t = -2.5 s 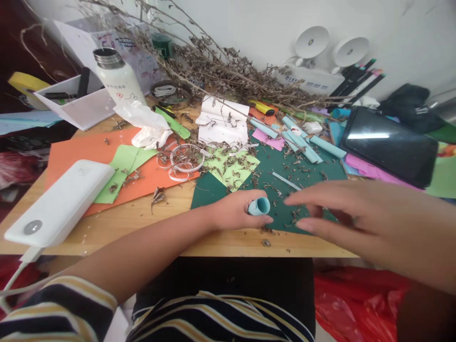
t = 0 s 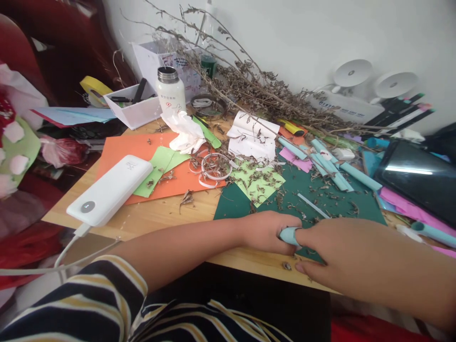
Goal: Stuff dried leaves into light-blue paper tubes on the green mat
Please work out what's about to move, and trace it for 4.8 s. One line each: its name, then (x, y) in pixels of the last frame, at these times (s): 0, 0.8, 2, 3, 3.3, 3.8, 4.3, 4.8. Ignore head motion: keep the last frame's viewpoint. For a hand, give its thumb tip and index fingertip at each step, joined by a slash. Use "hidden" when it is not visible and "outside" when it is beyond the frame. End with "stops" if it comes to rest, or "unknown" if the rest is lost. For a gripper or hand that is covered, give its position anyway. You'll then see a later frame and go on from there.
light-blue paper tube: (289, 236) (290, 226) (288, 226) (284, 228) (285, 228) (286, 229) stops
small dried leaf clump: (286, 266) (286, 266) (299, 227) hidden hidden hidden hidden hidden
left hand: (294, 253)/(289, 241) (301, 244)/(288, 236) (297, 244)/(291, 236) (295, 246)/(291, 237) (298, 250)/(294, 241) (297, 250)/(288, 238) (290, 250)/(290, 246) (295, 253)/(290, 241)
right hand: (304, 253)/(306, 257) (346, 280)/(339, 281) (322, 234)/(304, 227) (298, 231)/(284, 229) (292, 234)/(284, 231) (291, 239)/(284, 234) (289, 247)/(286, 243) (298, 241)/(287, 239)

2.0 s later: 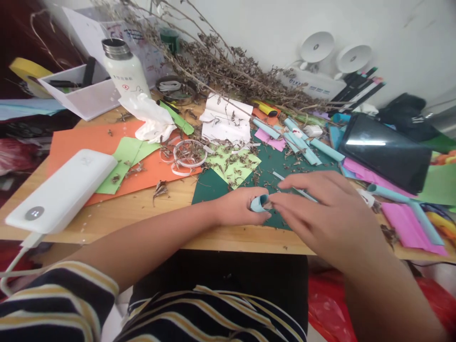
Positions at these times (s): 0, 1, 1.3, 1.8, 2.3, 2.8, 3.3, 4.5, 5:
right hand: (285, 204)/(270, 201) (263, 205)/(254, 206) (258, 208)/(255, 208) (257, 213)/(255, 210) (258, 222)/(257, 219) (265, 215)/(257, 215) (262, 214)/(255, 213) (262, 218)/(258, 206) (161, 209)/(159, 212)

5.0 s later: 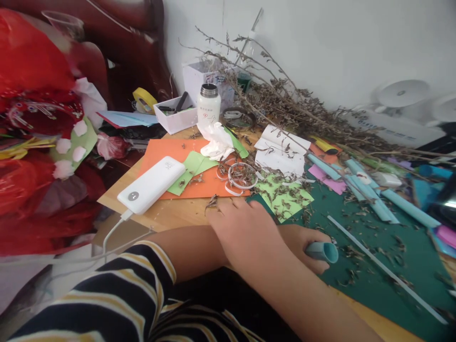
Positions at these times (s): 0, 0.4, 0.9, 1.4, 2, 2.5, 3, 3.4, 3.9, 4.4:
light-blue paper tube: (323, 252) (322, 251) (310, 234) (307, 242) (292, 212) (292, 207) (289, 208) (317, 261) (315, 250) (307, 238)
dried leaf sprig with stem: (212, 202) (254, 223) (349, 269) (318, 254) (367, 257) (339, 253) (344, 246) (331, 257) (331, 266) (330, 259)
left hand: (329, 273)/(317, 261) (330, 275)/(317, 260) (341, 263)/(323, 251) (317, 256)/(312, 256) (318, 225)/(309, 227) (301, 184)/(295, 197) (299, 183)/(293, 200) (339, 284)/(324, 266) (327, 265)/(327, 263) (329, 262)/(319, 257)
right hand: (222, 221)/(218, 222) (218, 204)/(216, 207) (347, 271)/(344, 264) (320, 258)/(313, 247) (357, 261)/(339, 256) (349, 262)/(334, 244) (348, 261)/(338, 242) (336, 268)/(329, 251) (332, 267)/(335, 266) (335, 262)/(330, 258)

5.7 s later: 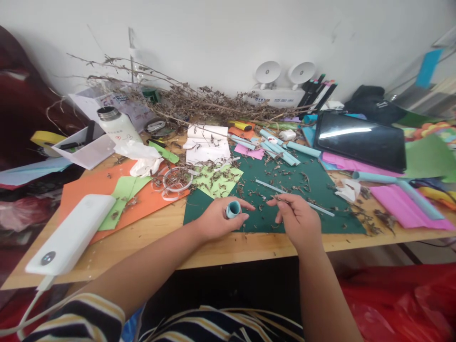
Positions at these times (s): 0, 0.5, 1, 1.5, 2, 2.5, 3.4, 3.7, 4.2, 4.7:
light-blue paper tube: (232, 209) (233, 211) (232, 213) (235, 213) (233, 212) (201, 192) (223, 217) (225, 218) (225, 215) hidden
dried leaf sprig with stem: (274, 199) (246, 205) (232, 208) (232, 211) (235, 210) hidden hidden hidden hidden hidden
left hand: (248, 217)/(246, 218) (246, 220)/(236, 219) (244, 222)/(238, 220) (245, 222)/(239, 220) (245, 220)/(235, 218) (199, 175)/(209, 193) (219, 205)/(233, 220) (210, 199)/(238, 210) (216, 205)/(245, 208) unknown
right hand: (279, 202)/(274, 198) (255, 205)/(244, 203) (237, 209)/(235, 213) (244, 208)/(230, 208) (239, 198)/(232, 200) (222, 217)/(220, 207) (252, 187)/(252, 184) (225, 205)/(226, 207) (221, 233)/(230, 220) (222, 231)/(231, 222)

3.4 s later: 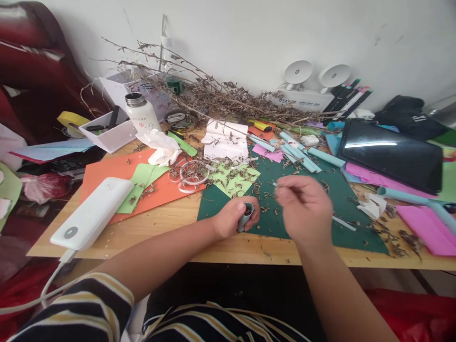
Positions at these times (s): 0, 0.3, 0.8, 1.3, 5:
left hand: (245, 202)/(254, 220) (234, 195)/(259, 210) (243, 202)/(267, 209) unknown
right hand: (280, 188)/(281, 186) (249, 203)/(251, 206) (244, 231)/(251, 219) (246, 229)/(252, 221) (332, 155)/(310, 214)

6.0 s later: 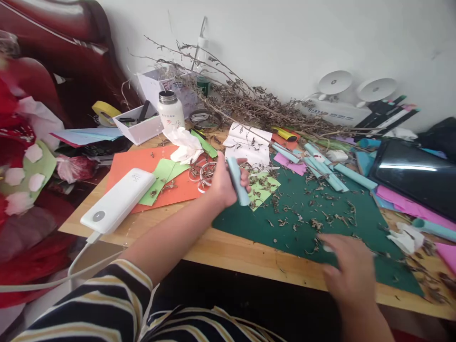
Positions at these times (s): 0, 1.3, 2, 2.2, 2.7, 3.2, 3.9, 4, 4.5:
light-blue paper tube: (237, 181) (272, 204) (292, 230) (292, 232) (287, 221) (283, 227) (337, 228) (332, 225) (331, 226)
left hand: (223, 152)/(249, 162) (282, 215)/(287, 194) (287, 245)/(310, 208) (284, 245)/(308, 207) (284, 235)/(298, 195) (286, 242)/(294, 223) (267, 192)/(262, 183) (265, 189)/(262, 178) (274, 206)/(275, 175)

